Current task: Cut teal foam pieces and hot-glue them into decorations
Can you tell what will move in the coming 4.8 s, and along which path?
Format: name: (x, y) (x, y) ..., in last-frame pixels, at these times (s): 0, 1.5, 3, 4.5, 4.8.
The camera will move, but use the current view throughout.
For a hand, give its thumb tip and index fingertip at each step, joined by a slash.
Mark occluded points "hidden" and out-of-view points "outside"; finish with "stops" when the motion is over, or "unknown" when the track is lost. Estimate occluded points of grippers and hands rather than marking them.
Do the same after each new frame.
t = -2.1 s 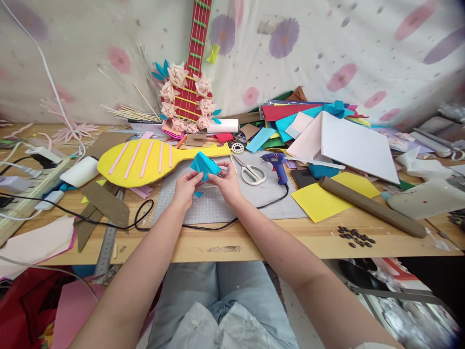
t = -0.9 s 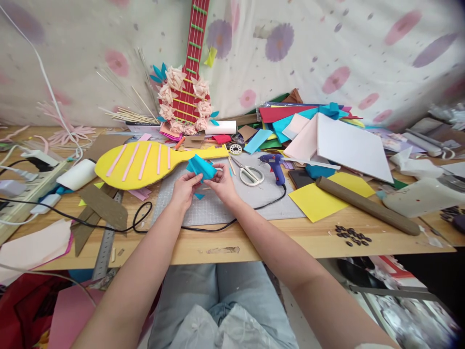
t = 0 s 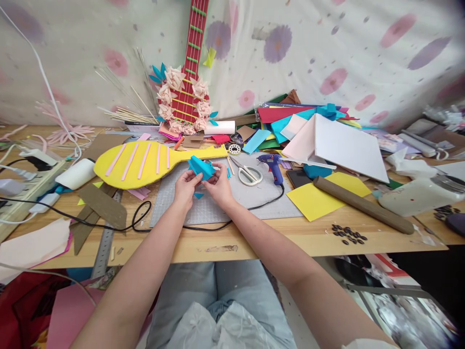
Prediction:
white-handled scissors: (246, 172) (242, 171) (212, 179) (210, 177) (208, 174)
folded teal sheet: (201, 168) (191, 169) stops
left hand: (204, 174)/(198, 172) (192, 168)/(187, 171) (190, 171)/(188, 171) (193, 173)/(192, 173) (195, 173)/(192, 174)
right hand: (201, 182)/(211, 167) (246, 175)/(248, 174) (205, 174)/(214, 191) (205, 169)/(210, 189) (201, 169)/(209, 184)

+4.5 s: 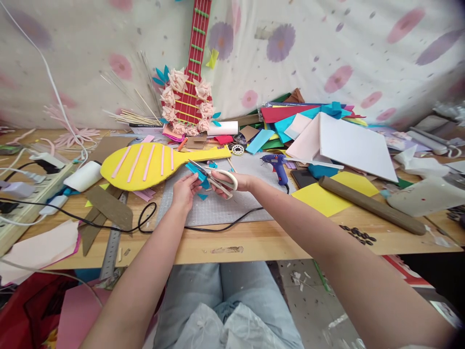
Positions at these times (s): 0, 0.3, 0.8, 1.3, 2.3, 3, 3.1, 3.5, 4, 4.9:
white-handled scissors: (215, 178) (213, 175) (229, 179) (227, 182) (248, 167) stops
left hand: (198, 174)/(197, 174) (199, 174)/(197, 175) (205, 175)/(201, 174) (211, 182)/(208, 178) (209, 178)/(205, 174) (215, 182)/(215, 177) (216, 183)/(217, 178) (216, 183)/(216, 179) (214, 185)/(215, 180) (217, 182)/(216, 179)
right hand: (209, 170)/(214, 189) (206, 170)/(213, 185) (223, 189)/(230, 189) (225, 191)/(233, 191) (247, 171)/(254, 170) (208, 180)/(211, 176) (209, 180)/(213, 177) (209, 181)/(212, 180) (213, 181)/(212, 180) (208, 177)/(214, 177)

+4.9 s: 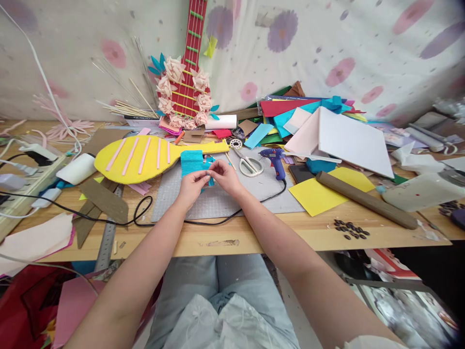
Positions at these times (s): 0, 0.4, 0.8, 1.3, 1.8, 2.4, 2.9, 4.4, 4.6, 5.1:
small teal strip: (210, 176) (211, 175) (208, 174) (208, 174) (208, 173) (206, 175) (206, 175) (202, 171) stops
left hand: (213, 176)/(213, 173) (211, 171)/(211, 172) (207, 171)/(208, 168) (207, 171)/(208, 168) (208, 171)/(208, 167) (208, 169)/(207, 167) (206, 170)/(206, 167) (200, 166)/(196, 166) (200, 166)/(195, 166) (197, 162)/(200, 166)

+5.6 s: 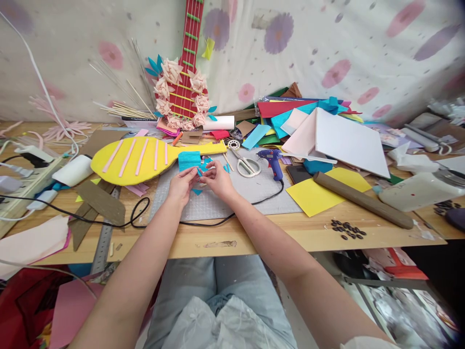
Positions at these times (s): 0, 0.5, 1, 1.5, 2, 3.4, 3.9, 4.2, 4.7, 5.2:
blue hot glue gun: (272, 158) (272, 158) (271, 157) (225, 159) (222, 166) (222, 168) stops
left hand: (199, 169)/(197, 168) (188, 166)/(187, 166) (193, 166)/(190, 167) (195, 168)/(193, 169) (197, 168)/(195, 170) (198, 169)/(195, 170) (196, 169)/(194, 169) (195, 169)/(193, 169) (200, 170)/(197, 171) (200, 169)/(197, 171)
right hand: (200, 179)/(205, 169) (253, 181)/(261, 184) (266, 161)/(272, 164) (221, 168)/(226, 171) (216, 173)/(223, 177) (216, 175)/(222, 171) (217, 177)/(224, 177) stops

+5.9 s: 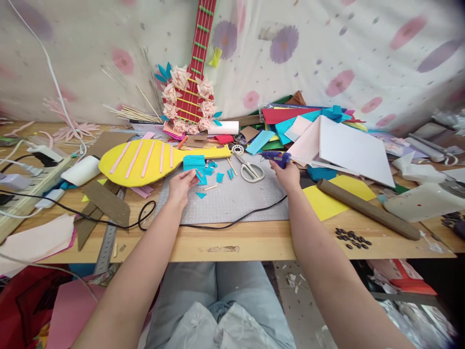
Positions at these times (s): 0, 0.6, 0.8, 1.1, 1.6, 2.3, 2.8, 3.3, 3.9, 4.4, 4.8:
right hand: (272, 160)/(276, 164) (224, 182)/(229, 173) (194, 184)/(202, 169) (196, 179)/(201, 168) (198, 180)/(198, 178) (201, 180)/(199, 177) (198, 182)/(198, 184) (199, 183)/(200, 187) (203, 181)/(202, 186) stops

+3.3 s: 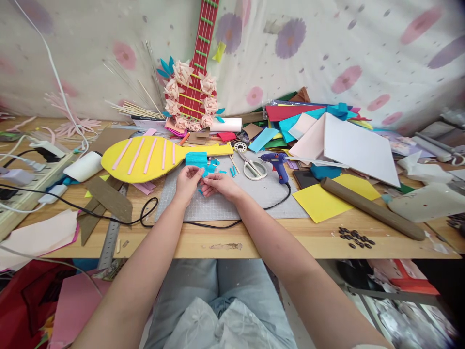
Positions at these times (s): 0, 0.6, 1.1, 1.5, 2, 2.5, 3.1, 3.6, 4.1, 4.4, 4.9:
white-handled scissors: (251, 168) (251, 168) (251, 168) (251, 168) (251, 168) (251, 168) (251, 168) (248, 166) (247, 167) (226, 176) (220, 180)
left hand: (204, 167)/(198, 170) (201, 167)/(196, 168) (205, 172)/(199, 167) (198, 167)/(197, 167) (201, 170)/(199, 167) (207, 174)/(201, 171) (202, 174)/(199, 170) (201, 174)/(203, 170) (202, 172)/(204, 170) (202, 174)/(203, 171) (205, 176)/(205, 172)
right hand: (201, 180)/(202, 184) (205, 179)/(205, 183) (205, 180)/(205, 185) (207, 180)/(206, 185) (206, 181)/(207, 186) (208, 175)/(211, 183) (214, 167)/(221, 177) (253, 172)/(255, 167) (244, 171)/(249, 168) (225, 183)/(231, 173) (219, 187)/(226, 177)

